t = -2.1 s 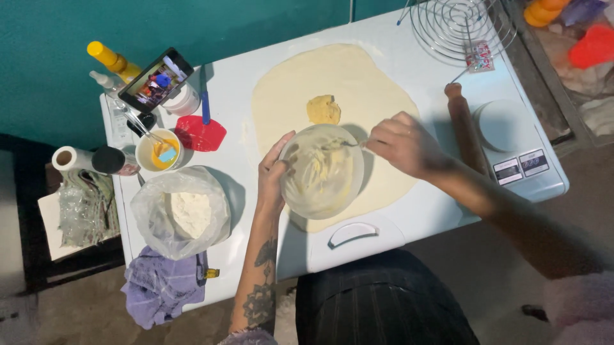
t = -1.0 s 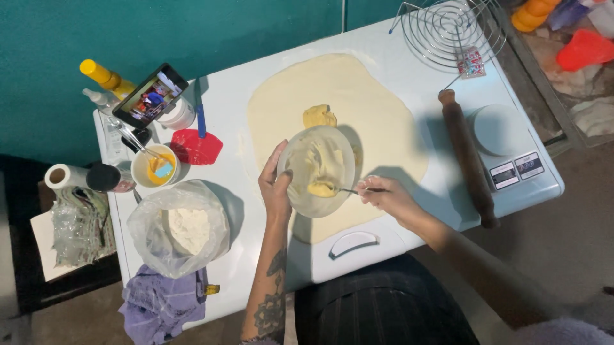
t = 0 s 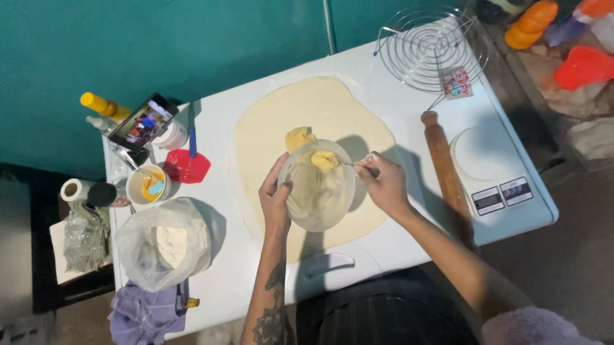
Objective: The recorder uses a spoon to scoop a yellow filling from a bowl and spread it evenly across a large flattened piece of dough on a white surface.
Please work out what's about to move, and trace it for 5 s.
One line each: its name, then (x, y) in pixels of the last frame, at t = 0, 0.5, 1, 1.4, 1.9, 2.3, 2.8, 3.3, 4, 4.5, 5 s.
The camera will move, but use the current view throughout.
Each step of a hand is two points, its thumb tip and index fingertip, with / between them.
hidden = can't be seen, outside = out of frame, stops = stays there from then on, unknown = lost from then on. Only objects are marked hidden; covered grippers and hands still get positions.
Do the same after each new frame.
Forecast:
translucent plastic bowl: (317, 186) (398, 86) (584, 114) outside (600, 128) (600, 128) (600, 128) (600, 128) (600, 128) hidden hidden
metal spoon: (348, 165) (520, 153) outside outside (560, 173) (372, 169) (346, 191) (358, 169) (357, 161) (331, 138) (333, 128)
left hand: (289, 185)/(286, 157) (365, 100)/(361, 88) (550, 113)/(539, 94) (599, 135)/(582, 121) (460, 178)/(458, 160) (346, 240)/(337, 222) (332, 217)/(326, 179) (328, 188)/(334, 160) (323, 164)/(311, 138) (299, 214)/(290, 194) (303, 214)/(291, 195)
right hand: (358, 168)/(363, 168) (526, 172)/(523, 170) outside outside (570, 192)/(563, 191) (390, 178)/(387, 176) (356, 197)/(357, 204) (372, 175)/(371, 183) (369, 163)/(370, 167) (340, 138)/(337, 138) (342, 131)/(341, 131)

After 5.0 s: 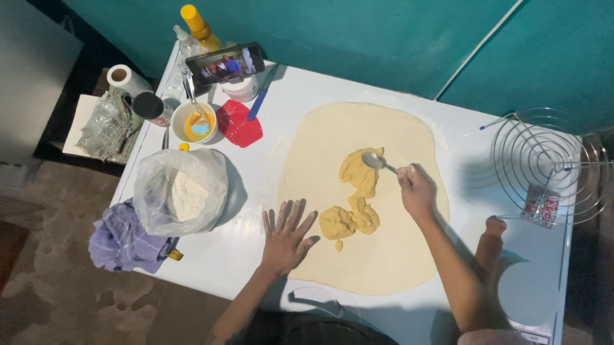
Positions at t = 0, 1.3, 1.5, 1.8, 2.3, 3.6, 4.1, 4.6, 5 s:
metal spoon: (390, 169) (384, 177) (393, 132) (397, 166) (407, 156) (377, 141) (380, 124) (363, 132) (413, 137)
left hand: (314, 239)/(312, 213) (311, 255)/(308, 226) (311, 256)/(308, 226) (312, 261)/(307, 226) (312, 261)/(307, 226) (317, 261)/(310, 226) stops
right hand: (397, 177)/(396, 177) (392, 180)/(390, 177) (400, 140)/(398, 139) (404, 171)/(404, 170) (415, 161)/(413, 162) (385, 144)/(382, 139) (385, 129)/(385, 127) (370, 137)/(370, 133) (412, 144)/(413, 139)

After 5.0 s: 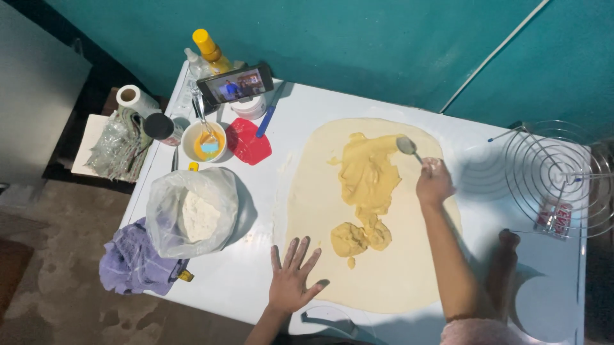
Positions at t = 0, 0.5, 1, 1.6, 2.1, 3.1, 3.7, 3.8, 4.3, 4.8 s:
metal spoon: (418, 158) (400, 173) (395, 191) (397, 205) (372, 199) (358, 187) (345, 173) (373, 158) (383, 156) (404, 154)
right hand: (417, 165)/(418, 161) (408, 181)/(410, 177) (402, 199)/(401, 198) (406, 211)/(404, 209) (383, 206)/(382, 202) (371, 179)/(370, 179) (359, 175)/(359, 173) (376, 164)/(376, 162) (383, 169)/(379, 166) (411, 160)/(414, 160)

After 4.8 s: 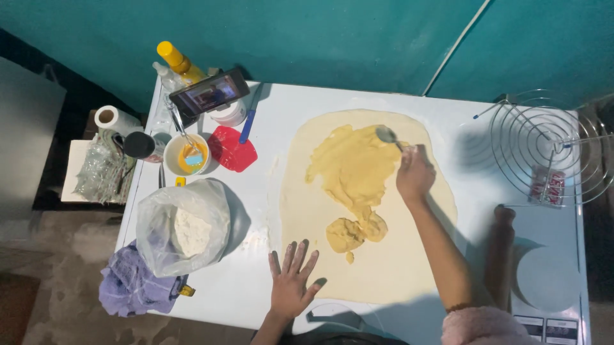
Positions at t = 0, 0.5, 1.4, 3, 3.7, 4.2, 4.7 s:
metal spoon: (398, 146) (383, 145) (351, 197) (409, 199) (405, 162) (411, 199) (417, 199)
left hand: (321, 284)/(315, 252) (323, 291)/(319, 259) (344, 261)/(344, 240) unknown
right hand: (406, 151)/(409, 150) (390, 152)/(391, 151) (369, 200)/(368, 196) (427, 196)/(426, 195) (410, 169)/(411, 169) (417, 208)/(417, 207) (420, 212)/(419, 209)

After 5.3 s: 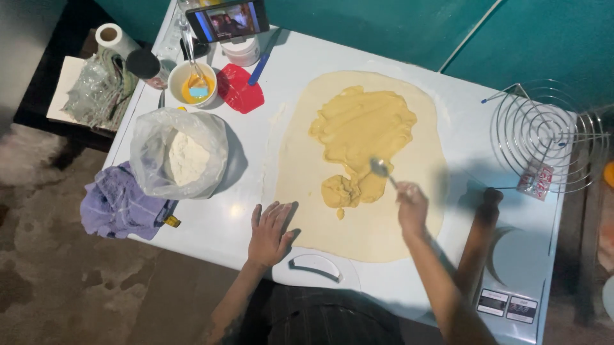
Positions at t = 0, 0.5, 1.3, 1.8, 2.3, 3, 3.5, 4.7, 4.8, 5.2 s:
metal spoon: (391, 179) (354, 199) (338, 208) (337, 183) (340, 181) (352, 114) (356, 117) (326, 197) (329, 206) (315, 212)
left hand: (293, 232)/(287, 206) (292, 230)/(286, 203) (293, 227)/(286, 200) (293, 227)/(285, 200) (294, 225)/(283, 199) (296, 224)/(285, 199) (294, 224)/(284, 198) (292, 220)/(281, 195) stops
right hand: (402, 190)/(400, 188) (365, 197)/(361, 195) (354, 211)/(354, 209) (347, 183)/(353, 179) (355, 181)/(351, 179) (362, 120)/(359, 121) (365, 122)/(363, 121) (340, 201)/(344, 196) (342, 210)/(341, 203) (334, 216)/(337, 207)

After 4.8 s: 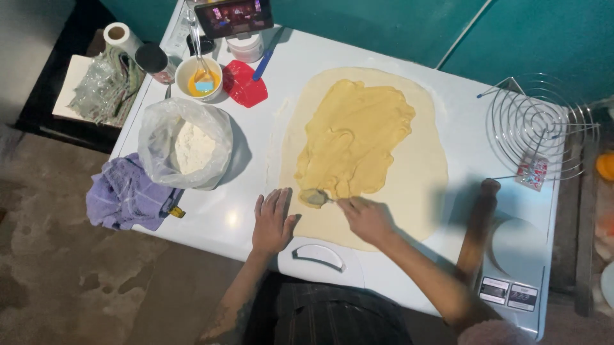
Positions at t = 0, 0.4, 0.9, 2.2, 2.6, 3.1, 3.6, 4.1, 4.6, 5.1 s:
metal spoon: (333, 200) (319, 207) (339, 210) (375, 236) (352, 223) (378, 229) (388, 220) (408, 202) (380, 172) (410, 154)
left hand: (296, 215)/(285, 189) (294, 215)/(283, 189) (295, 216)/(283, 190) (294, 217)/(284, 189) (287, 216)/(278, 188) (285, 218)/(279, 190) (282, 214)/(278, 187) (289, 196)/(284, 169) stops
right hand: (346, 205)/(345, 198) (338, 210)/(340, 202) (351, 217)/(348, 210) (362, 248)/(364, 245) (345, 246)/(350, 238) (373, 248)/(376, 243) (377, 231)/(383, 226) (391, 213)/(393, 207) (393, 187)/(395, 185) (413, 165)/(415, 162)

